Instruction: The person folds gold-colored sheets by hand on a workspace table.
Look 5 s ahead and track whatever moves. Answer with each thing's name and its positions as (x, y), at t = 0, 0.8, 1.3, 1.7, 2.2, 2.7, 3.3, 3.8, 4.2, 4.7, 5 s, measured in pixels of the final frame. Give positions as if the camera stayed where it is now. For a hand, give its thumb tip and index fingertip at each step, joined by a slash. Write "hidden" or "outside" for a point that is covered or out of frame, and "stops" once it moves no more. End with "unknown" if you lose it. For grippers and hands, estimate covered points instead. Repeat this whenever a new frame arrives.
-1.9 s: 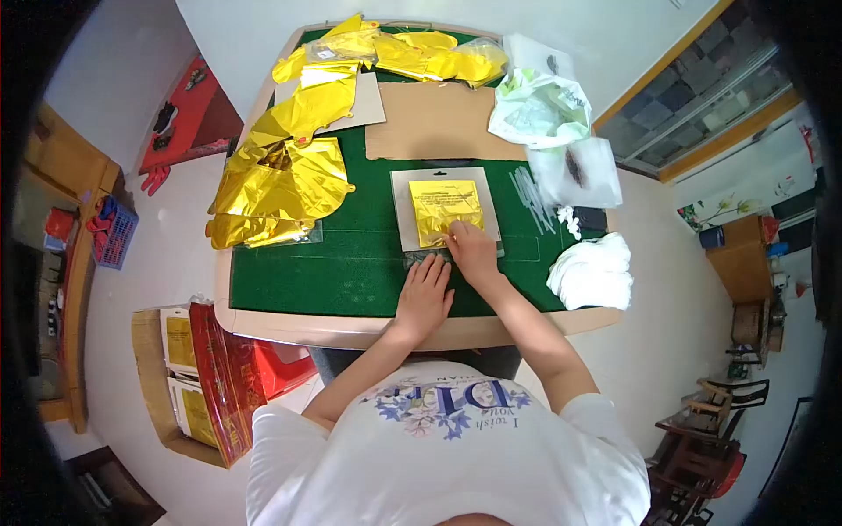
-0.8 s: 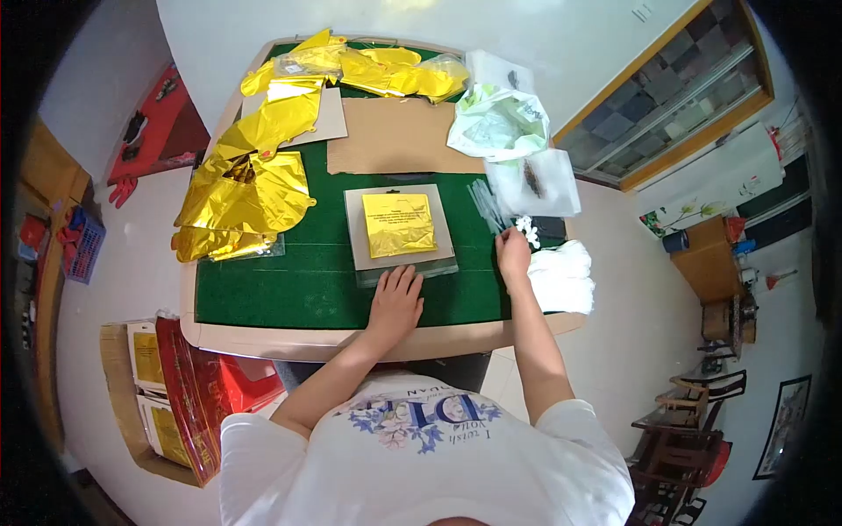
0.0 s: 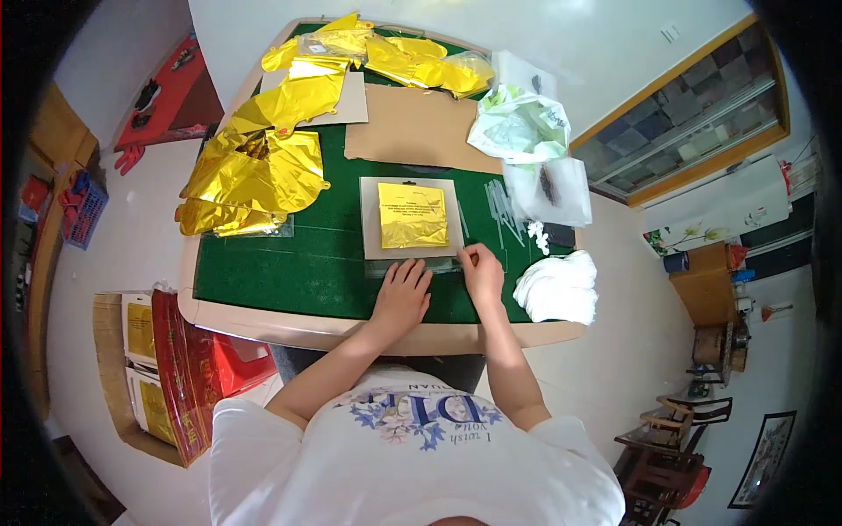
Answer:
thin clear plastic straw: (462, 224) (484, 218) (454, 272) (459, 255) hidden hidden hidden hidden hidden hidden hidden
right hand: (461, 251)/(468, 256) (484, 226)/(493, 227) (458, 284)/(464, 287) (458, 261)/(462, 260) (463, 265)/(460, 256) (461, 253)/(462, 266) stops

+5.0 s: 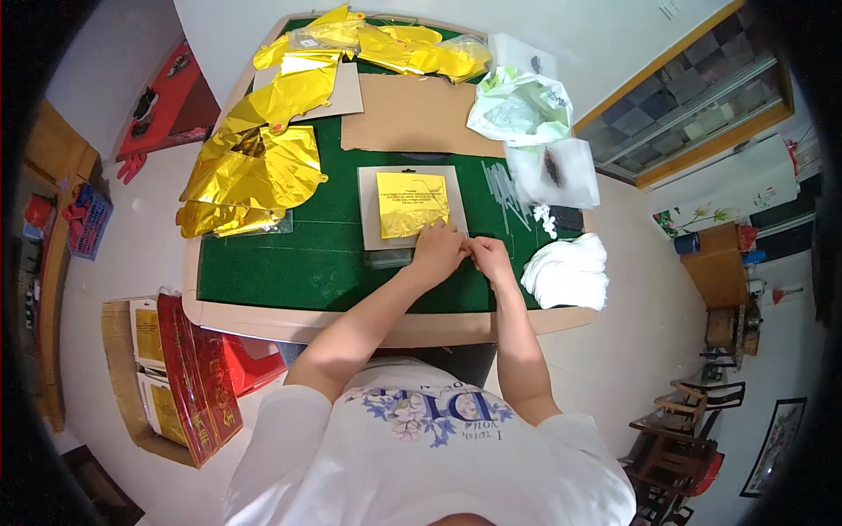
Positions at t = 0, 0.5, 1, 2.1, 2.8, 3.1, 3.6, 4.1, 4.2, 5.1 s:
clear packet with card and folded gold foil: (413, 209) (414, 207) (414, 205) (414, 207) (413, 208) (415, 216) (417, 233) stops
left hand: (464, 250)/(459, 249) (409, 247)/(405, 245) (133, 232)/(131, 233) (223, 227)/(222, 214) (363, 254)/(383, 238) (359, 271)/(379, 251) (368, 278)/(372, 272) (358, 287)/(378, 270) (365, 292)/(379, 274) (364, 289)/(372, 281)
right hand: (468, 241)/(466, 254) (469, 239)/(467, 252) (469, 239)/(467, 253) (467, 238)/(470, 254) (480, 251)/(449, 231) (486, 263)/(455, 242) (485, 291)/(459, 265) (484, 294)/(458, 267) stops

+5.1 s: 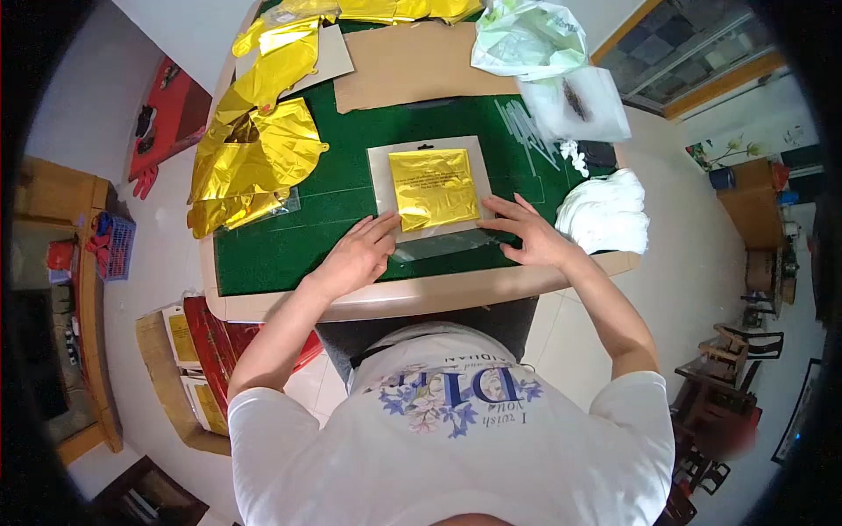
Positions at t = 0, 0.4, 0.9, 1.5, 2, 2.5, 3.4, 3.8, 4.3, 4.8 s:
left hand: (382, 257)/(388, 248) (383, 245)/(381, 237) (395, 242)/(391, 239) (394, 232)/(390, 231) (392, 233)/(389, 231) (378, 229)/(378, 219) (433, 267)/(427, 225) (391, 261)/(373, 224) (390, 195)/(372, 178) (394, 201)/(398, 188)
right hand: (508, 249)/(483, 223) (497, 246)/(483, 219) (493, 225)/(496, 220) (490, 216)/(495, 214) (492, 213)/(498, 212) (499, 210)/(504, 199) (455, 249)/(448, 218) (480, 248)/(480, 214) (478, 249)/(479, 214) (501, 214)/(497, 205)

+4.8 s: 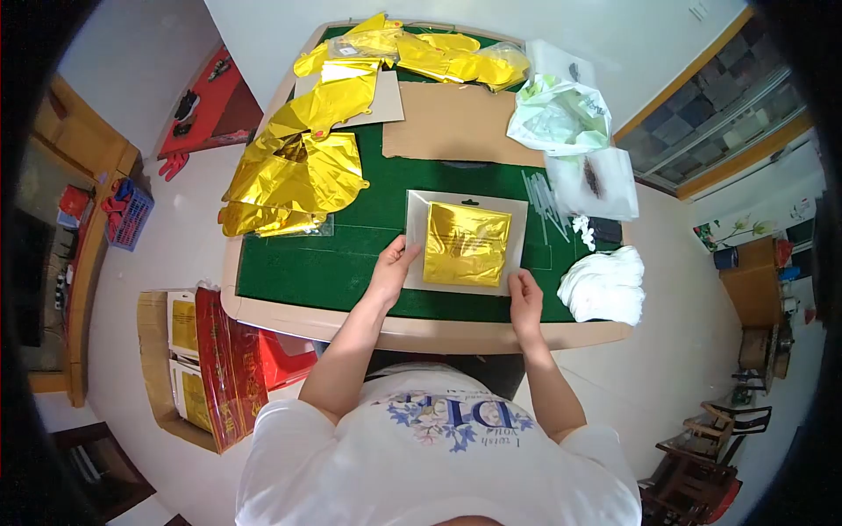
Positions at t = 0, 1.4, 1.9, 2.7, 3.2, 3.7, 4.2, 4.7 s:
clear packet with card and folded gold foil: (466, 243) (182, 318) (177, 327) stops
gold foil letter A balloon: (299, 171) (299, 171) (299, 171) (297, 175) (297, 173) (293, 174) (295, 172) (279, 161)
left hand: (422, 247)/(426, 236) (205, 322)/(200, 321) (267, 219)/(267, 211) (323, 210)/(321, 207) (323, 203)/(319, 201) (321, 194)/(318, 195) (323, 192)/(316, 191) (228, 141)/(231, 142)
right hand: (512, 274)/(509, 266) (498, 283)/(491, 280) (495, 284)/(488, 282) (493, 283)/(488, 281) (420, 265)/(416, 252) (358, 235)/(344, 208) (347, 223)/(332, 203) (349, 225)/(337, 208)

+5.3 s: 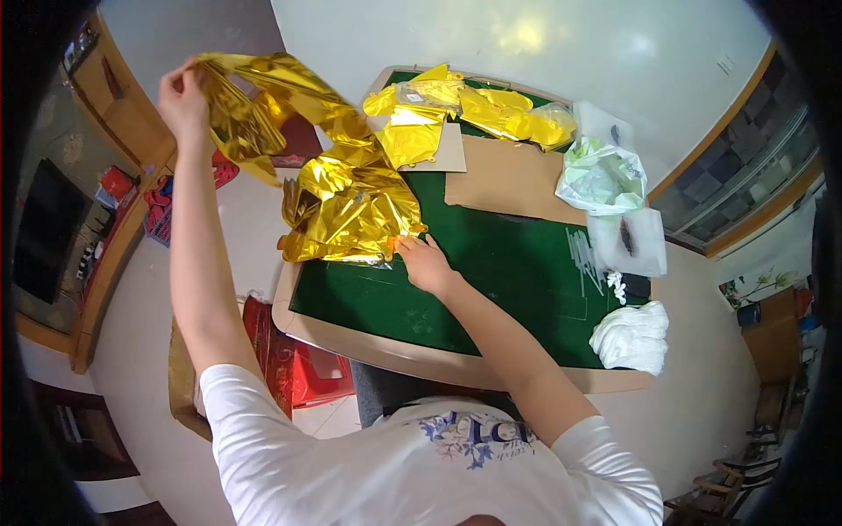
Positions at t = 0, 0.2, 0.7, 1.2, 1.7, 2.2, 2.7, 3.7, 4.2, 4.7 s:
gold foil letter A balloon: (276, 112) (195, 75) (352, 192) (452, 254) (499, 275) (515, 287) (515, 289) (519, 293) (489, 275) (500, 265)
left hand: (188, 67)/(191, 65) (142, 52)/(145, 46) (378, 157)/(384, 149) (421, 132)/(419, 136) (463, 187)/(467, 180) (484, 213)/(481, 212) (484, 211)/(482, 211) (490, 276)/(483, 273) (463, 248)/(460, 242) (441, 240)/(439, 231)
right hand: (410, 262)/(399, 244) (411, 265)/(399, 245) (407, 275)/(407, 232) (472, 324)/(463, 310) (556, 301)/(549, 304) (567, 328)/(559, 330) (569, 327)/(561, 328) (566, 328)/(563, 326) (542, 303)/(547, 304) (571, 258)/(569, 246)

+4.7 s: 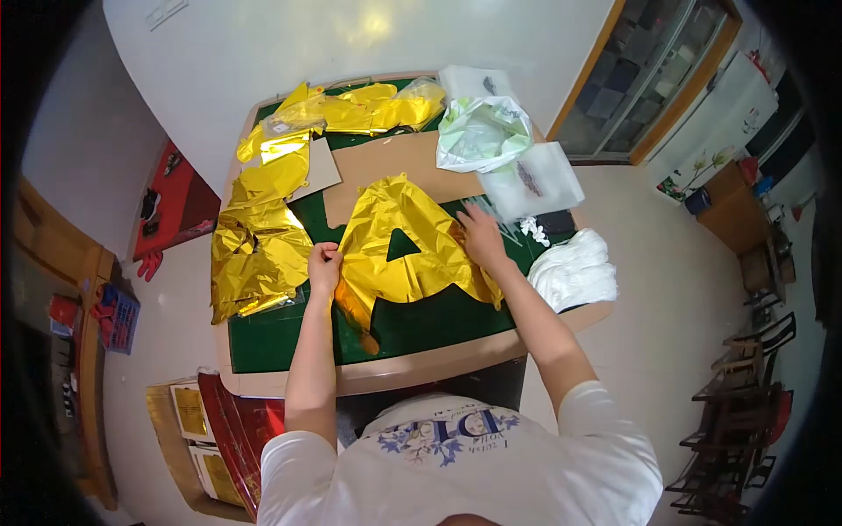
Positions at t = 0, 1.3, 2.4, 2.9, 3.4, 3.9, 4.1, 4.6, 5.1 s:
second gold foil letter balloon: (408, 110) (408, 110) (408, 110) (408, 110) (403, 112) (374, 69) (386, 99) (384, 105) (441, 162)
left hand: (340, 255)/(335, 247) (392, 275)/(390, 252) (371, 206)/(371, 194) (317, 197)/(329, 192) (330, 196)/(340, 193) (330, 197)/(339, 192) (331, 198)/(340, 194) (336, 177)/(344, 171) (399, 244)/(389, 226)
right hand: (469, 224)/(465, 213) (473, 237)/(474, 220) (451, 252)/(450, 235) (411, 149)/(412, 144) (384, 126)/(400, 121) (371, 72)/(375, 71) (374, 93)/(376, 89) (426, 48)/(424, 57) (494, 98)/(510, 115)

